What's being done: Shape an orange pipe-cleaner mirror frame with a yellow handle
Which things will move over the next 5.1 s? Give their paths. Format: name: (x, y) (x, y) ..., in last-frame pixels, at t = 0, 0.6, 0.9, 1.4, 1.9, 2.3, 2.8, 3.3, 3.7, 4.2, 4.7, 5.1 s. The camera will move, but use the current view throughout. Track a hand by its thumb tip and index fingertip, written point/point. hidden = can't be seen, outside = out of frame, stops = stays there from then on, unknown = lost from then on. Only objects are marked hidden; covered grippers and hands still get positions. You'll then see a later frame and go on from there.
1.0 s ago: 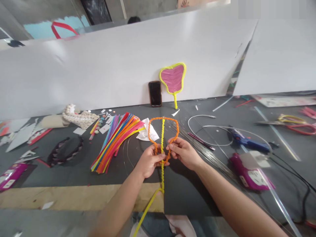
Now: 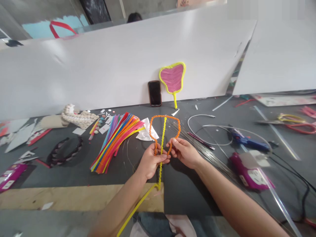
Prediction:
left hand: (169, 155)/(160, 149) (169, 154)/(160, 149) (168, 154)/(160, 148) (166, 150)/(164, 147) (157, 143)/(159, 142) (151, 139)/(154, 142) (167, 153)/(162, 150) (169, 155)/(160, 152) (170, 156)/(161, 153) (168, 153)/(158, 152) (167, 153)/(161, 148) (158, 143)/(160, 141)
right hand: (173, 139)/(170, 144) (174, 138)/(172, 144) (174, 138)/(170, 142) (173, 138)/(172, 142) (174, 137)/(169, 142) (168, 147)/(167, 147) (169, 144)/(168, 143) (180, 141)/(170, 134) (180, 139)/(171, 138) (176, 136)/(174, 136) (171, 141)/(171, 145) (170, 143)/(171, 147)

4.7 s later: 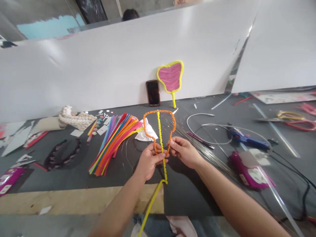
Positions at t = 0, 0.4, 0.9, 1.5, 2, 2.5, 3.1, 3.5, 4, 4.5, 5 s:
orange pipe-cleaner frame with yellow handle: (161, 142) (161, 145) (162, 147) (162, 147) (161, 146) (158, 151) (171, 176) (178, 183) (177, 182) (176, 184) (174, 182)
left hand: (166, 153)/(160, 149) (157, 144)/(159, 142) (153, 142)/(155, 141) (153, 142)/(154, 147) (161, 148)/(164, 144) (160, 149)/(163, 144) (143, 145)/(143, 136) (171, 158)/(179, 156) (168, 149)/(178, 147) (157, 175)/(161, 160) (170, 208)/(166, 185)
right hand: (170, 141)/(170, 145) (169, 144)/(170, 148) (160, 157)/(163, 154) (160, 156)/(162, 154) (160, 157)/(162, 155) (163, 150)/(163, 152) (176, 174)/(177, 176) (187, 175)/(185, 170) (181, 174)/(183, 172) (194, 167)/(186, 163) (180, 188)/(172, 180)

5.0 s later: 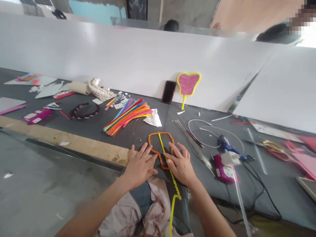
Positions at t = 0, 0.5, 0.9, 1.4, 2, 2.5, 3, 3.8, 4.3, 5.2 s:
left hand: (157, 170)/(158, 156) (154, 153)/(157, 149) (160, 163)/(171, 157) (168, 172)/(172, 161) (173, 140)/(169, 142) (173, 141)/(172, 145) (171, 134)/(175, 134) (174, 139)/(174, 143) stops
right hand: (168, 160)/(164, 155) (184, 155)/(180, 149) (176, 147)/(172, 141) (174, 147)/(170, 145) (169, 152)/(174, 152) (171, 151)/(173, 152) (172, 151)/(173, 153) (174, 150)/(173, 151) (174, 150)/(173, 151) (179, 147)/(175, 147)

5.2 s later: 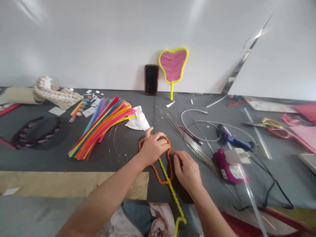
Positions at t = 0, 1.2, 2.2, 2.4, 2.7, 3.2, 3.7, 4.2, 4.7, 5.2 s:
left hand: (167, 145)/(168, 148) (166, 147)/(170, 150) (165, 148)/(172, 149) (165, 149)/(172, 150) (165, 149)/(171, 150) (165, 150)/(167, 151) (165, 151)/(168, 151) (166, 165)/(171, 159) (153, 161)/(164, 161) (162, 185)/(169, 177)
right hand: (175, 156)/(171, 156) (171, 158)/(169, 160) (172, 159)/(169, 160) (171, 159)/(169, 160) (175, 156)/(172, 155) (169, 160)/(166, 157) (173, 160)/(168, 154) (171, 162)/(168, 155) (187, 161)/(180, 157) (171, 171)/(166, 167)

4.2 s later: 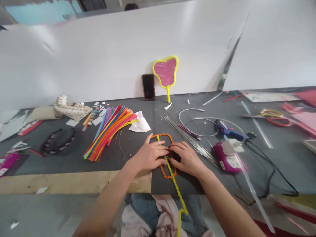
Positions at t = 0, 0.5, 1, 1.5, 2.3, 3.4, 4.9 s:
orange pipe-cleaner frame with yellow handle: (168, 165) (163, 160) (163, 162) (162, 160) (165, 158) (158, 129) (156, 129)
left hand: (166, 160)/(171, 155) (155, 157)/(165, 156) (164, 178)/(170, 171) (164, 176)/(169, 171) (156, 164)/(157, 164) (161, 139)/(159, 141) (160, 138)/(156, 139)
right hand: (171, 158)/(168, 152) (184, 155)/(178, 151) (172, 165)/(167, 162) (170, 169)/(169, 166) (177, 166)/(173, 164) (167, 128)/(163, 132) (168, 129)/(168, 132)

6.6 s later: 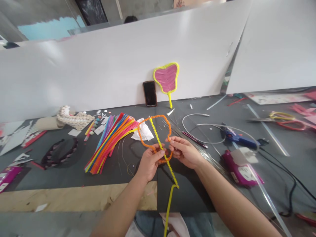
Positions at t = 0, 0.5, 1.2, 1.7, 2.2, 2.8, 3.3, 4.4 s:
orange pipe-cleaner frame with yellow handle: (161, 147) (158, 146) (157, 145) (159, 141) (157, 140) (158, 140) (157, 142) (160, 143)
left hand: (165, 151)/(164, 146) (161, 148)/(158, 145) (164, 150)/(158, 146) (160, 149)/(157, 145) (159, 148)/(153, 146) (155, 145)/(155, 145) (152, 143)/(152, 145) (151, 142)/(152, 147)
right hand: (171, 141)/(168, 141) (169, 143)/(167, 145) (167, 142)/(168, 145) (169, 142)/(169, 142) (166, 145)/(167, 146) (166, 145)/(167, 145) (163, 149)/(164, 146) (158, 154)/(160, 155)

